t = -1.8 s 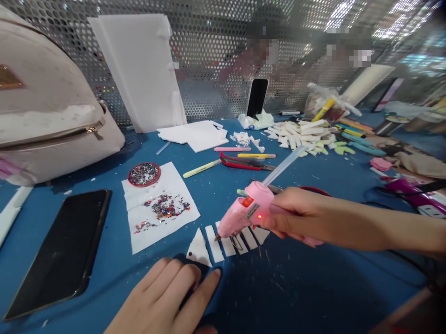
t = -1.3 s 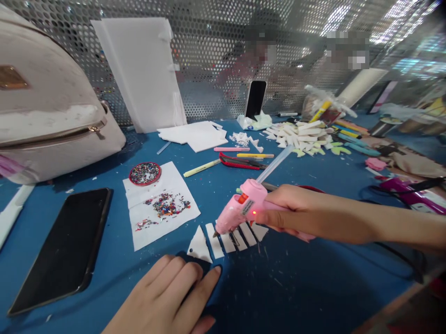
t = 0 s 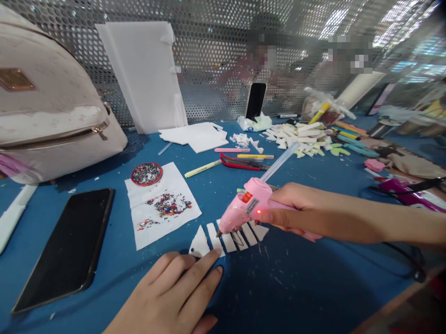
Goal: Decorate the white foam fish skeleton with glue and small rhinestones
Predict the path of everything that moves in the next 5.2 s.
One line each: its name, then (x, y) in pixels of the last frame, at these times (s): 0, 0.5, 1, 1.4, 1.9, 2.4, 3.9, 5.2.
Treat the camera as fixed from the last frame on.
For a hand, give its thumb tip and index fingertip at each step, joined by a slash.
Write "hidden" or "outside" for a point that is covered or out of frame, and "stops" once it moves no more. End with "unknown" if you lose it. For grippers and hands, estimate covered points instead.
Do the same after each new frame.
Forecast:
pink hot glue gun: (252, 205) (248, 206) (247, 204) (252, 206) (250, 208) (252, 204) (265, 208) (265, 209)
right hand: (256, 222)/(296, 234) (251, 221)/(291, 234) (250, 219)/(287, 231) (256, 221)/(286, 236) (255, 229)/(272, 243) (254, 222)/(273, 236) (273, 223)/(290, 236) (271, 224)/(301, 235)

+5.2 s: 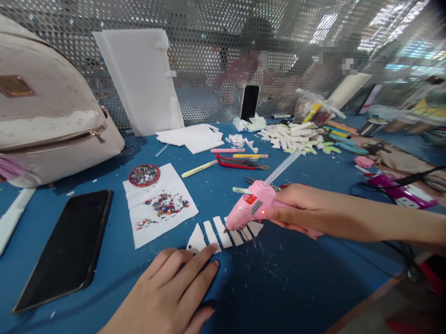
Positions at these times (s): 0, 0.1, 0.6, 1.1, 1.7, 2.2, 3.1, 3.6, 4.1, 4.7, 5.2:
pink hot glue gun: (257, 205) (257, 205) (258, 204) (258, 204) (263, 201) (269, 200) (264, 201) (263, 205) (257, 204) (256, 204) (274, 198)
right hand: (263, 218)/(292, 228) (263, 216)/(292, 228) (262, 216)/(291, 229) (263, 218)/(281, 232) (267, 218)/(283, 233) (275, 218)/(291, 234) (269, 219)/(285, 233) (270, 220)/(283, 234) (263, 220)/(273, 234) (263, 220)/(271, 234) (280, 215)/(287, 231)

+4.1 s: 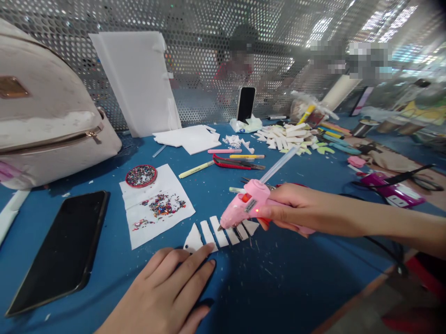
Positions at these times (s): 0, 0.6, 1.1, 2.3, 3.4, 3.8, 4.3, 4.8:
pink hot glue gun: (252, 203) (250, 203) (269, 197) (265, 202) (272, 201) (267, 201) stops
right hand: (257, 218)/(268, 232) (257, 219)/(266, 233) (274, 213)/(281, 229) (269, 213)/(301, 227) (278, 215)/(298, 232) (273, 214)/(292, 231) (274, 213)/(286, 228) (273, 214)/(289, 229)

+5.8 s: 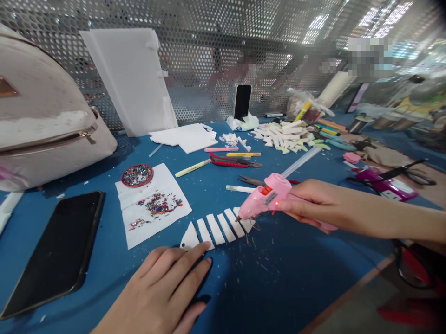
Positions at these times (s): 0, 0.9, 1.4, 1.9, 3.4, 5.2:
pink hot glue gun: (272, 197) (273, 197) (273, 195) (275, 195) (272, 195) (309, 147)
right hand: (280, 213)/(309, 222) (278, 212)/(312, 222) (277, 210)/(305, 224) (280, 207)/(288, 225) (278, 209)/(283, 224) (300, 153)/(302, 162)

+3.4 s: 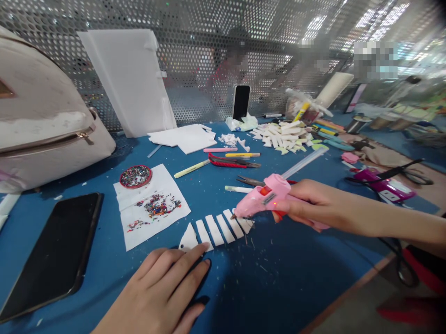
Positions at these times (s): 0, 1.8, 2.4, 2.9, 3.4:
pink hot glue gun: (270, 196) (312, 146) (322, 156) (308, 155) (308, 155)
right hand: (277, 209)/(282, 224) (299, 153)/(300, 162) (306, 168)/(310, 173) (349, 197)/(329, 185) (312, 230)/(281, 227)

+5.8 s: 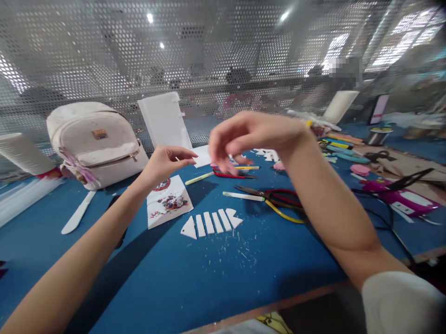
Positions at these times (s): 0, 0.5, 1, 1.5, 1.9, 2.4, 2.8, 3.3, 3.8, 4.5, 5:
left hand: (196, 162)/(195, 160) (191, 185)/(195, 186) (189, 186)/(191, 187) (190, 190)/(193, 189) (187, 183)/(188, 183) (180, 192)/(182, 192) (181, 188)/(182, 194) (183, 193)/(182, 196) (179, 189)/(178, 193) stops
right hand: (212, 134)/(209, 139) (201, 167)/(199, 171) (196, 183)/(193, 183) (196, 187)/(196, 189) (195, 187)/(196, 188) (196, 184)/(197, 186) stops

